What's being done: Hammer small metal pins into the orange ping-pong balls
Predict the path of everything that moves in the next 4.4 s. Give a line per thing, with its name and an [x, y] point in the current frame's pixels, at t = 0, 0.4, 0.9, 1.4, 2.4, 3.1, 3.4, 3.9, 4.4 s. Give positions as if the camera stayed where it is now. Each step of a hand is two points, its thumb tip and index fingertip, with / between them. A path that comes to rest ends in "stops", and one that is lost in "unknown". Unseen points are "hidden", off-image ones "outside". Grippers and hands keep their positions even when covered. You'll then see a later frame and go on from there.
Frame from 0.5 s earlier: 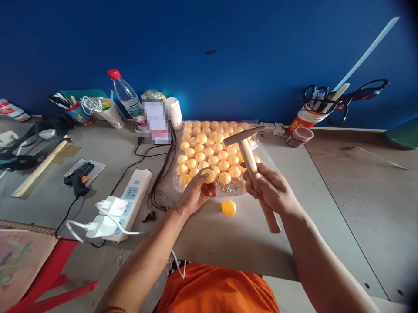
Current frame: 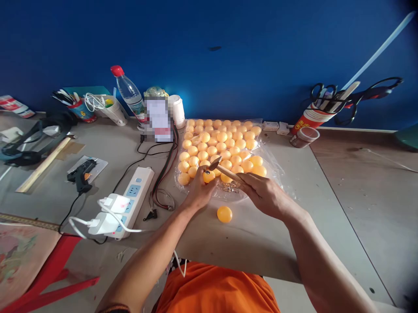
wooden-handled hammer: [234, 177] [234, 179] [236, 177] [235, 178] [241, 172] [235, 179] [236, 178] [237, 177] [229, 182]
left hand: [218, 178]/[212, 171] [218, 179]/[211, 170] [218, 179]/[212, 172] [217, 174]/[212, 172] [198, 160]/[210, 177] [200, 162]/[211, 180] [201, 161]/[210, 180] [197, 162]/[209, 178] [194, 162]/[204, 181]
right hand: [241, 184]/[237, 182] [242, 185]/[243, 190] [241, 185]/[242, 190] [242, 184]/[245, 191] [242, 181]/[245, 189] [245, 186]/[242, 189] [245, 186]/[242, 187] [244, 186]/[240, 187] [242, 188]/[239, 191]

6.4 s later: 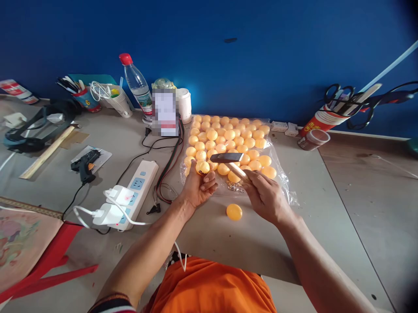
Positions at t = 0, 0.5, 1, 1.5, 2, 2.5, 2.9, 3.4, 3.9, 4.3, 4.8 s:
wooden-handled hammer: [242, 175] [276, 157] [298, 151] [286, 157] [283, 167] [289, 176] stops
orange ping-pong ball: [202, 168] [208, 168] [213, 171] [207, 172] [210, 173] [220, 183] [221, 186] [223, 184] [223, 184] [225, 187] [220, 177]
left hand: [193, 159]/[208, 172] [204, 159]/[212, 168] [214, 170]/[215, 166] [219, 174]/[213, 169] [210, 161]/[214, 167] [217, 164]/[226, 177] [219, 165]/[231, 181] [219, 166]/[227, 191] [221, 166]/[228, 189] [227, 170]/[230, 192] [217, 167]/[227, 172]
right hand: [243, 184]/[236, 176] [275, 170]/[272, 172] [295, 161]/[293, 170] [283, 163]/[280, 163] [285, 165]/[283, 160] [224, 189]/[215, 175] [223, 194]/[217, 177] [227, 183]/[218, 173] [225, 185]/[217, 174] [229, 183]/[220, 178] [231, 185]/[228, 190]

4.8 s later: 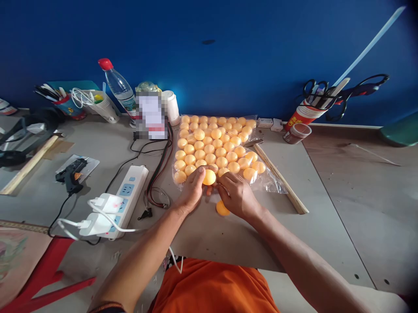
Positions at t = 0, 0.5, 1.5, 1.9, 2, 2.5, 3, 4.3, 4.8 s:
orange ping-pong ball: [209, 177] [205, 175] [209, 177] [210, 178] [211, 177] [210, 177] [215, 175] [218, 179] [218, 178]
left hand: [204, 167]/[216, 172] [199, 164]/[212, 171] [206, 167]/[215, 173] [207, 168]/[216, 175] [208, 169]/[217, 175] [209, 169]/[216, 176] [213, 174]/[218, 167] [225, 189]/[221, 169] [224, 187]/[223, 169]
right hand: [221, 184]/[218, 189] [234, 178]/[228, 177] [237, 190]/[231, 196] [233, 184]/[225, 184] [230, 184]/[222, 183] [233, 181]/[229, 185] [229, 181]/[228, 178] [230, 178]/[231, 179] [230, 178]/[231, 179]

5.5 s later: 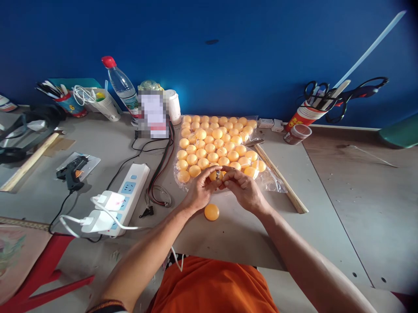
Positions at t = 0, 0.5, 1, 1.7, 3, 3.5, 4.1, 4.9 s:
left hand: [226, 181]/[224, 170] [222, 179]/[223, 171] [224, 183]/[228, 169] [220, 180]/[225, 177] [224, 183]/[219, 170] [220, 183]/[222, 170] [218, 182]/[223, 169] [216, 182]/[224, 169]

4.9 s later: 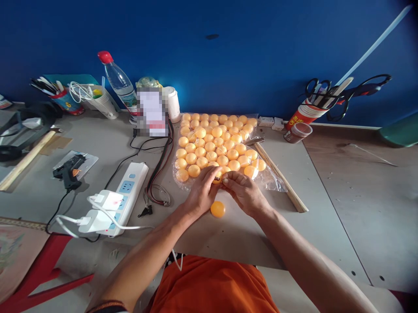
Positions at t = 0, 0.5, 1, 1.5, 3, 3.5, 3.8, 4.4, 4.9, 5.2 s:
left hand: [216, 181]/[223, 168] [215, 182]/[223, 168] [217, 182]/[224, 170] [215, 183]/[224, 171] [220, 176]/[223, 166] [224, 179]/[229, 170] [226, 180]/[230, 171] [225, 179]/[225, 165] [219, 177]/[216, 166] [221, 180]/[215, 168]
right hand: [223, 180]/[224, 183] [221, 179]/[224, 183] [220, 181]/[224, 184] [219, 180]/[224, 183] [224, 182]/[217, 167] [227, 182]/[214, 170] [226, 183]/[214, 170] [224, 185]/[216, 168] [271, 161]/[275, 154] [269, 166]/[269, 163]

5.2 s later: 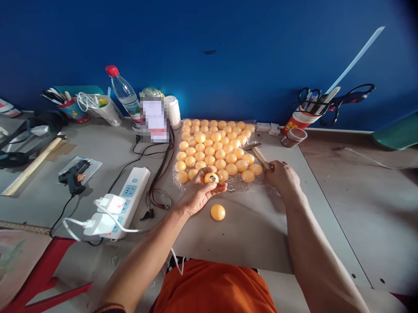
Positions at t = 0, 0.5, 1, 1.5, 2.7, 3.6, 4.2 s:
wooden-handled hammer: [269, 169] [273, 159] [237, 174] [233, 178] [240, 180] [241, 183] [243, 178]
orange ping-pong ball: [211, 179] [210, 178] [204, 174] [204, 176] [210, 184] stops
small metal pin: [213, 178] [212, 176] [206, 173] [205, 176] [212, 186] stops
left hand: [220, 184]/[214, 172] [218, 182]/[214, 171] [215, 178]/[209, 168] [216, 181]/[209, 170] [221, 191]/[213, 180] [221, 196]/[216, 186] [222, 194]/[217, 183]
right hand: [267, 169]/[267, 167] [270, 162]/[265, 168] [241, 179]/[251, 188] [240, 181]/[250, 190] [245, 186]/[255, 193] [247, 189]/[258, 197] [247, 186]/[256, 194]

